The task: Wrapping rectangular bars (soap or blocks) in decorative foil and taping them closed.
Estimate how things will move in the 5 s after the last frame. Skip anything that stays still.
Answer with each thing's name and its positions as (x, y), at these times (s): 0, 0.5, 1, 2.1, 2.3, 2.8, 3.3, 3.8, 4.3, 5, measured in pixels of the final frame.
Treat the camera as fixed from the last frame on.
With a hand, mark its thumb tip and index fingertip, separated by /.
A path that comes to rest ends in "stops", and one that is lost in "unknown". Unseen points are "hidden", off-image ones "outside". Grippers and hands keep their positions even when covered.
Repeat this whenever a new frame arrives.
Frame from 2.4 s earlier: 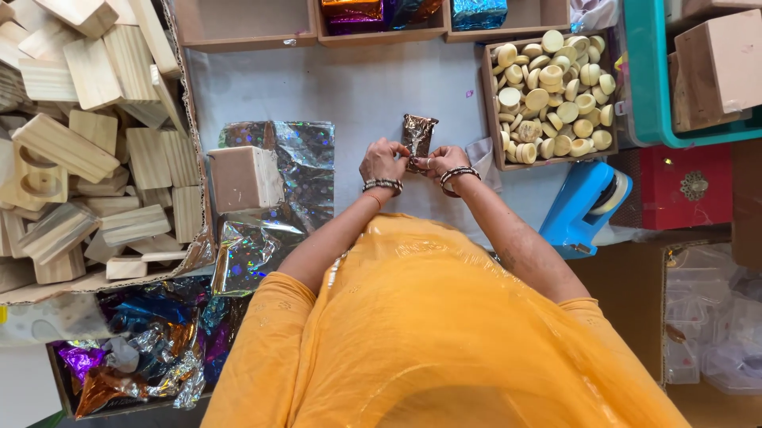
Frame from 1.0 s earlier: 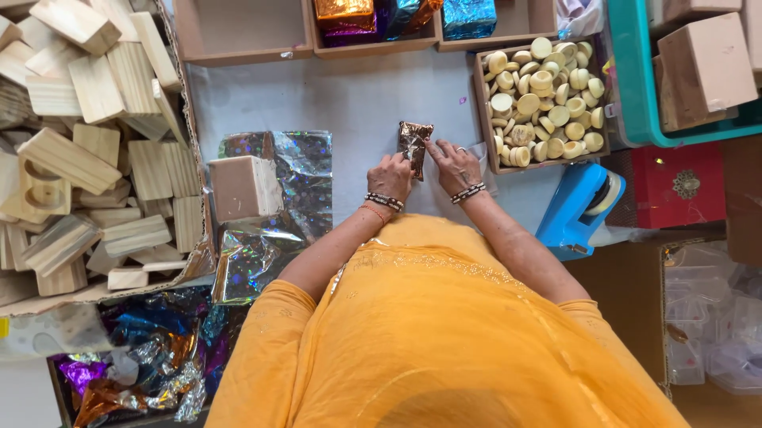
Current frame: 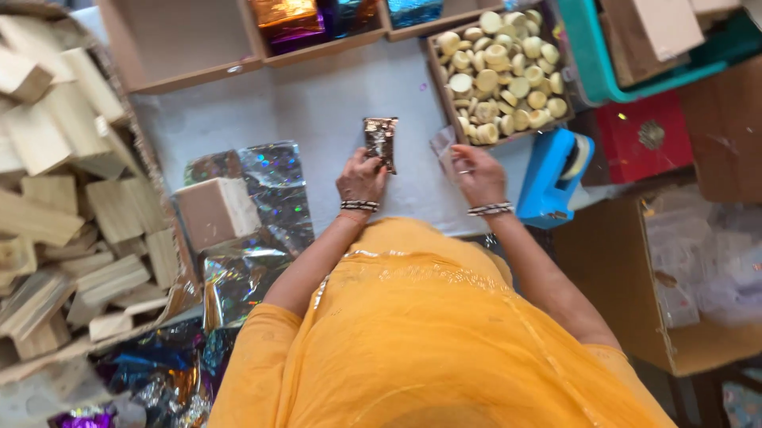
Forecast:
right hand: (460, 160)/(457, 148) (577, 206)/(575, 208) (571, 205)/(569, 208) (552, 229)/(549, 232) (551, 236)/(551, 235) (457, 174)/(456, 176) (371, 158)/(376, 159) (402, 152)/(410, 154) (384, 158)/(388, 162) (396, 154)/(395, 154)

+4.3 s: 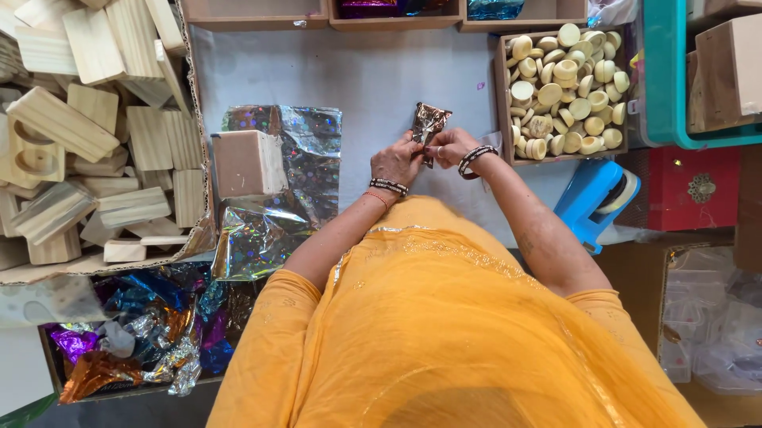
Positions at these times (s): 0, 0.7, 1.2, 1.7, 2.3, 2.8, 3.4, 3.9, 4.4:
right hand: (426, 151)/(429, 156) (439, 149)/(439, 150) (478, 126)/(446, 112) unknown

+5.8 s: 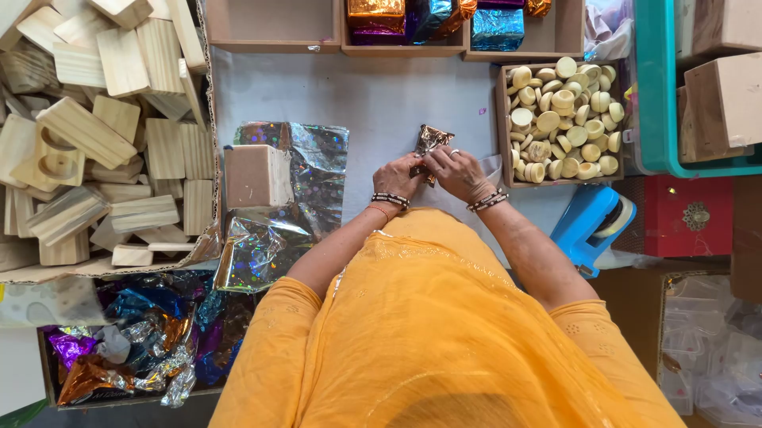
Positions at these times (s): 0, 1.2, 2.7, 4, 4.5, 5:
bronze foil-wrapped bar: (432, 150) (432, 150) (422, 166) (515, 26) (513, 11) (513, 11)
left hand: (426, 174)/(424, 162) (424, 173)/(418, 171) (391, 152)/(413, 168) (405, 184)/(396, 147) (405, 182)/(396, 146) (404, 174)/(392, 139)
right hand: (432, 164)/(427, 155) (447, 176)/(435, 164) (451, 164)/(447, 148) (538, 13)/(545, 22) (480, 63)/(494, 41) (448, 179)/(446, 157)

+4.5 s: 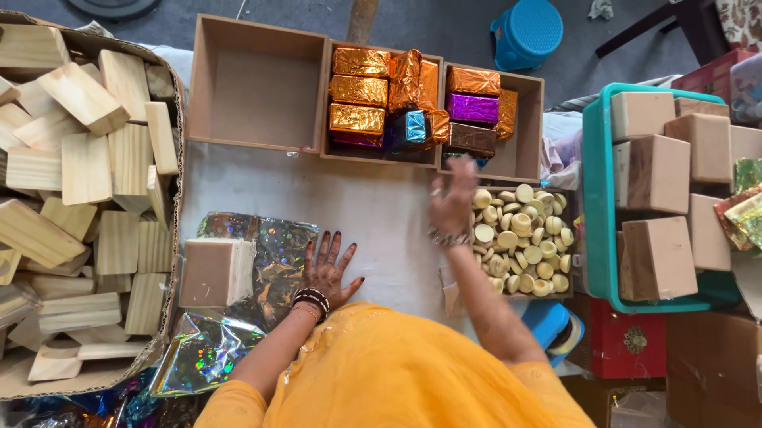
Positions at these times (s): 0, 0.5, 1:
left hand: (360, 278)/(354, 242) (360, 268)/(350, 233) (298, 259)/(296, 249)
right hand: (437, 175)/(450, 159) (403, 275)/(402, 254) (410, 272)/(409, 249)

